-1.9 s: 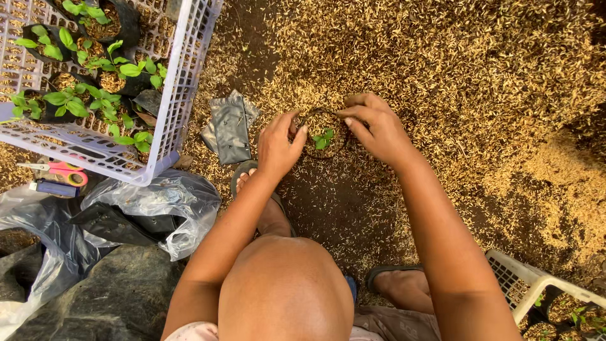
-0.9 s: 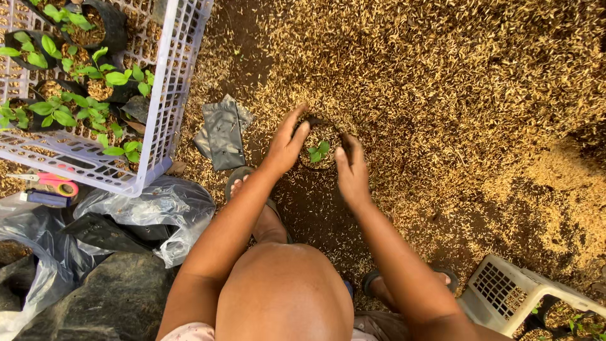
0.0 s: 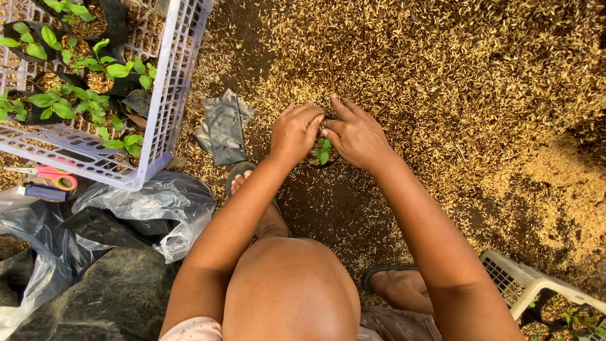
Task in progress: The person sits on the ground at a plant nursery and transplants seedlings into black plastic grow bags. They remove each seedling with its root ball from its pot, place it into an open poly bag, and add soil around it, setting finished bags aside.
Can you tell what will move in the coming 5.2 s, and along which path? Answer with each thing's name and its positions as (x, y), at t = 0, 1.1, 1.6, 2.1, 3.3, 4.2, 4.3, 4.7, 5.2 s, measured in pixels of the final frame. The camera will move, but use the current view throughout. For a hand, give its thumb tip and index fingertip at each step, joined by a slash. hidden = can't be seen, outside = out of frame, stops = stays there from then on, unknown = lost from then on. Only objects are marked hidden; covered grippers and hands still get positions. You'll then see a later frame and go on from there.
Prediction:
black grow bag with seedling: (322, 144) (324, 145) (315, 145) (321, 151) stops
left hand: (320, 118)/(321, 113) (320, 119)/(324, 114) (296, 141)/(289, 121) (320, 128)/(323, 123) (330, 131)/(334, 124) (332, 136)/(335, 129) (336, 135)/(338, 132) (306, 134)/(307, 120) (307, 163)/(305, 146)
right hand: (323, 129)/(327, 123) (324, 130)/(328, 131) (330, 141)/(337, 124) (319, 138)/(328, 142) (331, 140)/(334, 142) (341, 162)/(343, 145) (337, 154)/(337, 141) (382, 148)/(404, 116) (383, 145)/(395, 129)

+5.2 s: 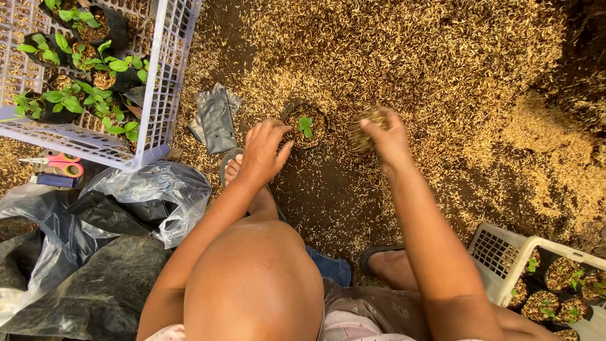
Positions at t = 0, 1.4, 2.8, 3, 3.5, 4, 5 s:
black grow bag with seedling: (304, 125) (307, 128) (303, 127) (303, 127) (304, 124) (303, 121) (372, 126)
left hand: (292, 144)/(289, 128) (293, 136)/(282, 117) (290, 141)/(277, 121) (295, 147)/(279, 122) (289, 133)/(283, 114) (296, 116)/(294, 97) (295, 103)/(297, 99)
right hand: (364, 125)/(375, 111) (329, 126)/(339, 128) (310, 151)/(332, 126) (298, 153)/(328, 124) (318, 138)/(328, 122) (307, 114)/(309, 100) (394, 112)/(392, 112)

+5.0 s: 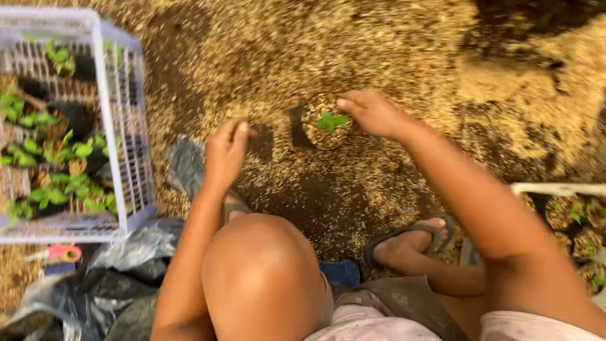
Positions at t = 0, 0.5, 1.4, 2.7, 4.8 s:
black grow bag with seedling: (320, 123) outside (538, 320) (553, 324) (570, 319)
left hand: (245, 125)/(248, 121) (250, 134)/(257, 94) (254, 124)/(262, 88) (264, 151)/(266, 118) (242, 125)/(222, 123)
right hand: (341, 103)/(342, 103) outside (563, 328)/(548, 322) outside/(560, 315) outside

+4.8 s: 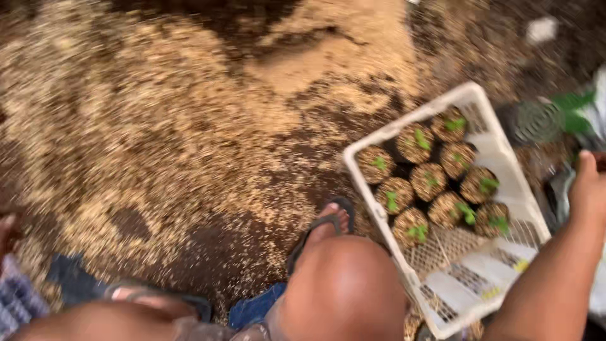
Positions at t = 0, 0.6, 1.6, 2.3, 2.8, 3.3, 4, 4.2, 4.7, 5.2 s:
empty black poly bag: (76, 281) (76, 281) (83, 205) (62, 8) (107, 39) (130, 54) (121, 62) (135, 62) (118, 66) (107, 63)
left hand: (56, 220)/(42, 227) (27, 325)/(7, 325) (84, 201)/(54, 185) (76, 25)/(44, 17) (106, 59)/(76, 41) (87, 46)/(91, 50) (96, 71)/(56, 28) (111, 71)/(70, 40) (94, 92)/(91, 80) (72, 93)/(56, 73)
right hand: (579, 153)/(585, 149) (346, 117)/(341, 89) (229, 168)/(211, 143) (85, 38)/(98, 36) (119, 40)/(115, 30) (133, 42)/(133, 38) (123, 53)/(122, 47) (138, 52)/(120, 42) (134, 55)/(127, 50) (139, 78)/(121, 54)

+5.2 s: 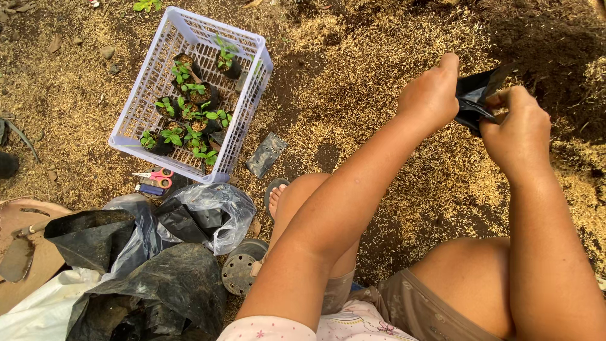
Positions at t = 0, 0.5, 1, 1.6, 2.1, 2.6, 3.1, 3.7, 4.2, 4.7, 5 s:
empty black poly bag: (478, 99) (476, 99) (472, 108) (460, 113) (460, 109) (454, 108) (461, 106) (479, 129) (469, 80) (481, 96) (481, 75)
left hand: (441, 98)/(448, 83) (442, 100)/(441, 86) (444, 102)/(447, 90) (427, 98)/(432, 90) (423, 94)/(433, 71) (428, 79)/(441, 69) (465, 78)/(466, 72) (466, 100)/(489, 66) (425, 73)/(418, 76) (432, 96)/(421, 89) (416, 83)/(414, 71)
right hand: (485, 121)/(496, 104) (499, 104)/(516, 93) (490, 107)/(511, 91) (472, 110)/(474, 103) (472, 113)/(491, 97) (468, 129)/(477, 120) (467, 114)/(483, 101) (474, 124)/(461, 114) (482, 116)/(496, 93) (538, 77)/(525, 90) (529, 85)/(512, 92)

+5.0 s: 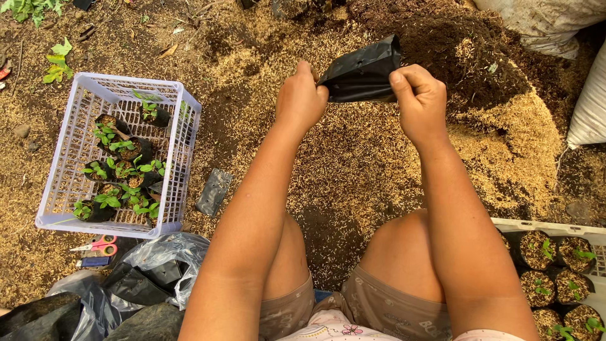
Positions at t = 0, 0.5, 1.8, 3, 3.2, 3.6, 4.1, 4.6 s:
empty black poly bag: (362, 73) (368, 86) (387, 104) (386, 99) (391, 96) (400, 87) (382, 83) (364, 99)
left hand: (318, 91)/(313, 81) (324, 87)/(323, 78) (350, 96)/(351, 89) (372, 76)/(375, 73) (373, 76)/(375, 74) (371, 80)/(361, 56) (352, 76)/(351, 61) (339, 95)/(333, 87)
right hand: (395, 73)/(387, 81) (371, 100)/(367, 109) (372, 106)/(374, 93) (365, 100)/(357, 98) (363, 101)/(359, 95) (366, 89)/(362, 88) (363, 99)/(358, 94) (380, 92)/(369, 90)

